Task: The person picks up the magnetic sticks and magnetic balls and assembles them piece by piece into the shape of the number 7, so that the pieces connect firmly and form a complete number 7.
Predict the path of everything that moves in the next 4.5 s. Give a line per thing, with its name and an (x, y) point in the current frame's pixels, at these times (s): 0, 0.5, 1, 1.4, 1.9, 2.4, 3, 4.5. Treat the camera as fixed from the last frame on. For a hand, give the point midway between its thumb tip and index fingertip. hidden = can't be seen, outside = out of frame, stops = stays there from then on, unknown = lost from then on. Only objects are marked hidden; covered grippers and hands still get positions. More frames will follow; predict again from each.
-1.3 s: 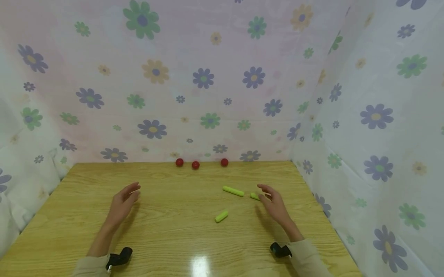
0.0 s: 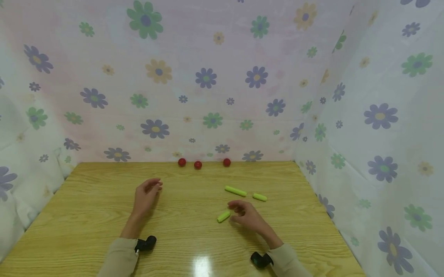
short yellow-green magnetic stick: (224, 216) (224, 216) (222, 215) (221, 215) (221, 215) (222, 215) (224, 213) (222, 202)
red magnetic ball: (182, 162) (182, 162) (182, 162) (182, 162) (182, 162) (180, 166) (182, 170) (183, 177)
left hand: (162, 182) (170, 177) (177, 167) (182, 163) (187, 161) (186, 166) (188, 171) (188, 177)
right hand: (233, 212) (229, 214) (228, 216) (227, 216) (227, 216) (227, 216) (228, 214) (228, 202)

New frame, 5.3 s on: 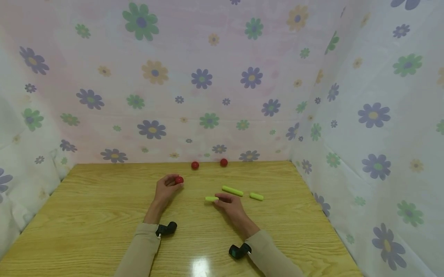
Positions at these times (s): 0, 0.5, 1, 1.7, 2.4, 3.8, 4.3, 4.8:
short yellow-green magnetic stick: (212, 199) (209, 196) (206, 195) (205, 191) (205, 183) (203, 179) stops
red magnetic ball: (179, 180) (180, 180) (181, 180) (182, 181) (185, 179) (189, 178) stops
left hand: (184, 180) (184, 180) (185, 180) (188, 181) (190, 180) (195, 179) stops
right hand: (219, 199) (216, 197) (213, 195) (212, 191) (211, 184) (211, 180) stops

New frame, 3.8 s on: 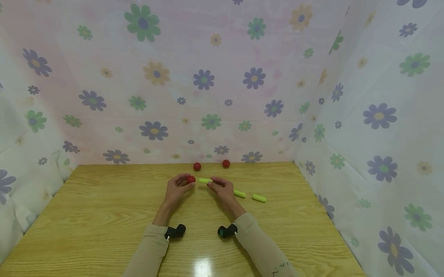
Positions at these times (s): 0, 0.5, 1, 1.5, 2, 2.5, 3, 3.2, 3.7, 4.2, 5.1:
right hand: (213, 182) (213, 181) (213, 181) (213, 181) (214, 182) (214, 182) (215, 182) (215, 182) (216, 184) (217, 187) (224, 192)

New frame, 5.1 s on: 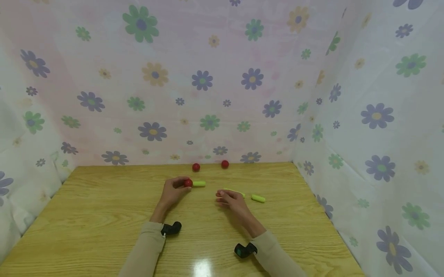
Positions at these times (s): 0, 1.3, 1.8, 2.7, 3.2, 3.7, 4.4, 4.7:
right hand: (223, 192) (235, 184) (239, 177) (236, 163) (234, 163) (232, 164) (226, 164) (226, 165)

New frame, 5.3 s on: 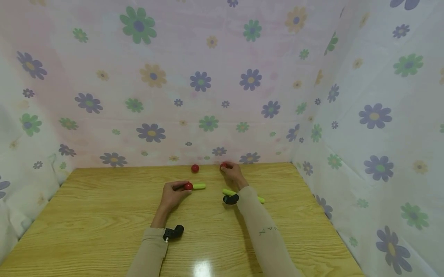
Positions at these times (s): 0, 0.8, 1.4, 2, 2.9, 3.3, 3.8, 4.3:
red magnetic ball: (223, 165) (225, 167) (226, 167) (225, 169) (219, 175) (219, 180) (217, 183) (215, 185)
right hand: (225, 166) (228, 165) (230, 165) (228, 166) (223, 172) (223, 178) (220, 182) (218, 184)

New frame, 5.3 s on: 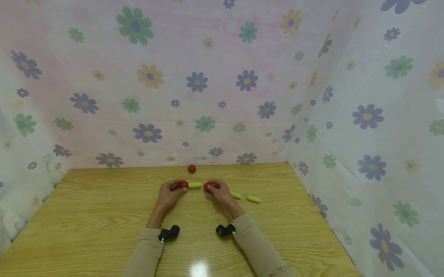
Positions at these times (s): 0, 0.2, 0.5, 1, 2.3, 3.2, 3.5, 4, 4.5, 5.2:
right hand: (212, 185) (211, 185) (210, 184) (210, 184) (211, 185) (215, 184) (219, 183) (230, 179) (235, 180) (236, 183)

